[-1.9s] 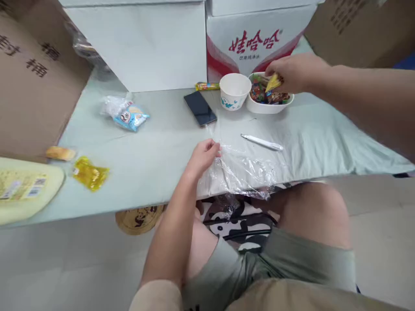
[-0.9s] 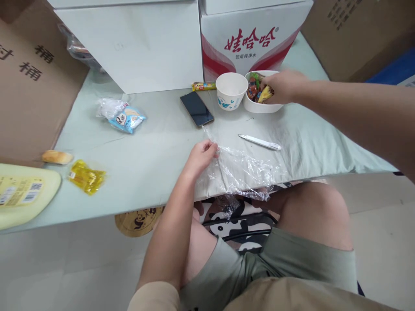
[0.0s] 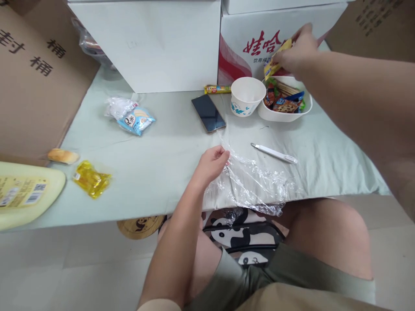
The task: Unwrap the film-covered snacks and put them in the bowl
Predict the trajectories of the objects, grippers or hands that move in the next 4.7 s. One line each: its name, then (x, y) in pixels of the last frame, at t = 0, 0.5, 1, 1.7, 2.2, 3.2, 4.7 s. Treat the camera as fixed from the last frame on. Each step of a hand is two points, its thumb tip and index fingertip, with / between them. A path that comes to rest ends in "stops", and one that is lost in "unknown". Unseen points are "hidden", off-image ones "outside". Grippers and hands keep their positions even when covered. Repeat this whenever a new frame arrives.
yellow snack packet: (277, 60) (274, 69) (272, 78) stops
clear plastic film: (253, 181) (253, 181) (252, 180) (258, 163) (251, 163) (271, 167) (249, 176)
left hand: (228, 153)/(226, 161) (229, 154)/(226, 161) (227, 150)/(224, 157) (225, 154)/(206, 154) (222, 153)/(212, 156) (240, 174)/(227, 154) (213, 169)/(208, 165)
right hand: (272, 64)/(294, 43) (258, 75)/(264, 77) (304, 159)/(295, 160) (312, 143)/(309, 139) (276, 175)/(270, 162) (309, 161)/(309, 163) (289, 169)/(287, 151)

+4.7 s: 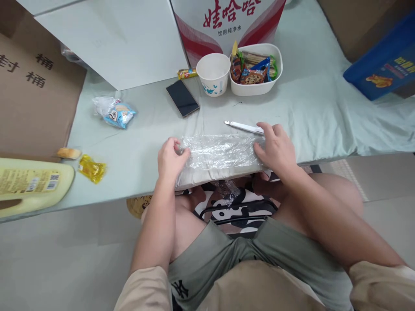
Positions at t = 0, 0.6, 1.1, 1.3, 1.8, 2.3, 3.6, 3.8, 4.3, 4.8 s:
clear plastic film: (220, 153) (230, 164) (225, 147) (220, 143) (218, 146) (218, 136) (206, 149) (213, 166) (217, 167) (218, 165)
left hand: (187, 150)/(181, 147) (207, 157)/(200, 145) (218, 145)/(220, 143) (212, 143)/(214, 140) (204, 144)/(201, 142) (203, 137)/(198, 134) (192, 138)/(187, 133) (197, 144)/(191, 140) (202, 143)/(194, 138) (202, 145)/(195, 140)
right hand: (257, 142)/(256, 124) (235, 163)/(229, 137) (233, 141)/(237, 142) (235, 147)/(239, 146) (232, 154)/(235, 133) (241, 145)/(245, 141) (235, 159)/(238, 156) (233, 153)/(234, 148) (248, 137)/(248, 140) (235, 150)/(240, 133)

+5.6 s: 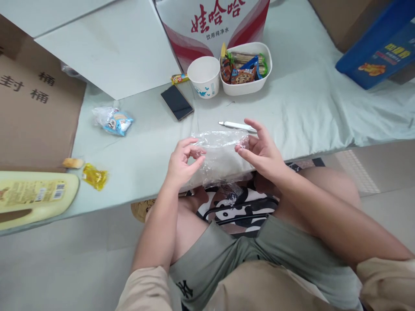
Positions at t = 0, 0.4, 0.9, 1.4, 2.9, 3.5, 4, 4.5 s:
clear plastic film: (219, 155) (217, 155) (219, 158) (222, 154) (217, 145) (201, 62) hidden hidden
left hand: (204, 157)/(197, 141) (201, 155)/(202, 157) (200, 142)/(202, 138) (214, 154)/(210, 150) (223, 146)/(219, 143) (196, 71)/(197, 62) (201, 83)/(204, 78) (118, 109)/(114, 108)
right hand: (235, 149)/(239, 120) (235, 150)/(234, 148) (226, 151)/(232, 129) (231, 153)/(225, 150) (226, 143)/(225, 132) (222, 140)/(216, 141) (223, 136)/(217, 137) (219, 148)/(212, 148)

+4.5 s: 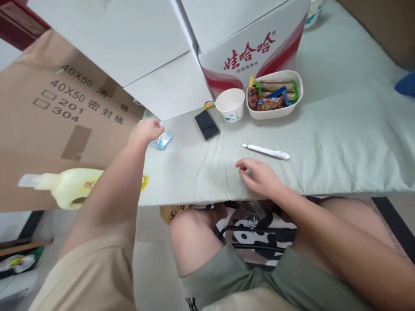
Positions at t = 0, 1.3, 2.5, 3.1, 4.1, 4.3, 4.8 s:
light blue snack packet: (163, 141) (243, 161) (222, 151) (229, 158) (237, 160) stops
clear plastic film: (161, 140) (241, 167) (223, 154) (226, 157) (225, 157) (225, 150) (226, 148)
white utility knife: (267, 151) (267, 151) (242, 157) (271, 146) (269, 150) stops
left hand: (165, 130)/(162, 129) (241, 160)/(238, 153) (232, 162)/(213, 145) (212, 153)/(214, 150) (208, 156)/(206, 155) (204, 153)/(207, 164) (238, 166)/(233, 171)
right hand: (242, 171)/(235, 169) (247, 171)/(240, 159) (250, 163)/(245, 167) (280, 150)/(278, 143) (286, 152)/(283, 152) (273, 159)/(270, 150) (249, 172)/(247, 161)

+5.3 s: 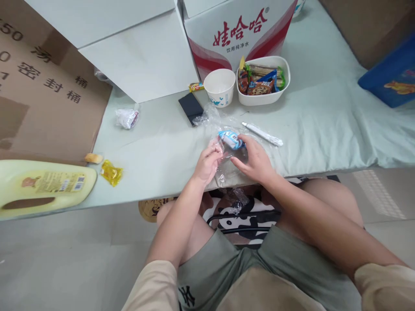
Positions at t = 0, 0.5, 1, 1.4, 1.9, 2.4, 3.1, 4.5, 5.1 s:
light blue snack packet: (231, 140) (258, 130) (294, 56) (285, 63) (275, 69) stops
clear plastic film: (217, 140) (220, 137) (220, 140) (221, 142) (221, 143) (220, 147) (225, 153) (227, 155) (225, 197)
left hand: (223, 153)/(217, 156) (198, 143)/(197, 144) (198, 139)/(196, 143) (197, 140)/(196, 143) (196, 140)/(196, 143) (190, 147)/(196, 156) (203, 158)/(200, 142) (184, 134)/(181, 143) (220, 147)/(214, 152)
right hand: (232, 157)/(234, 139) (262, 137)/(268, 132) (295, 54)/(298, 49) (286, 70)/(293, 70) (281, 81)/(275, 76) (245, 158)/(232, 148) (254, 150)/(249, 139) (263, 142)/(267, 117) (225, 190)/(222, 184)

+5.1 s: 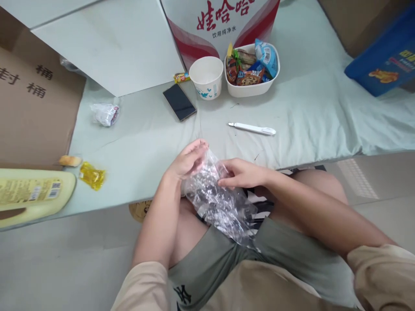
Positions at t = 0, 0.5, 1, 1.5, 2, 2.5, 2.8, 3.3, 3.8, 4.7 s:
clear plastic film: (217, 194) (221, 168) (216, 148) (216, 156) (213, 155) (214, 152) (219, 149) (219, 153) (242, 129) (221, 135)
left hand: (209, 143)/(203, 148) (208, 141)/(212, 152) (211, 148)/(211, 148) (201, 150)/(196, 148) (202, 151)/(191, 134) (194, 153)/(189, 134) (209, 147)/(208, 146) (203, 153)/(201, 151) (216, 142)/(209, 140) (226, 139)/(207, 131)
right hand: (217, 187)/(214, 181) (223, 161)/(227, 158) (230, 147)/(226, 144) (239, 149)/(235, 155) (231, 158)/(223, 149) (229, 153)/(233, 153) (231, 149)/(232, 143) (234, 146)/(237, 146) (247, 135)/(247, 135) (235, 137)/(235, 129)

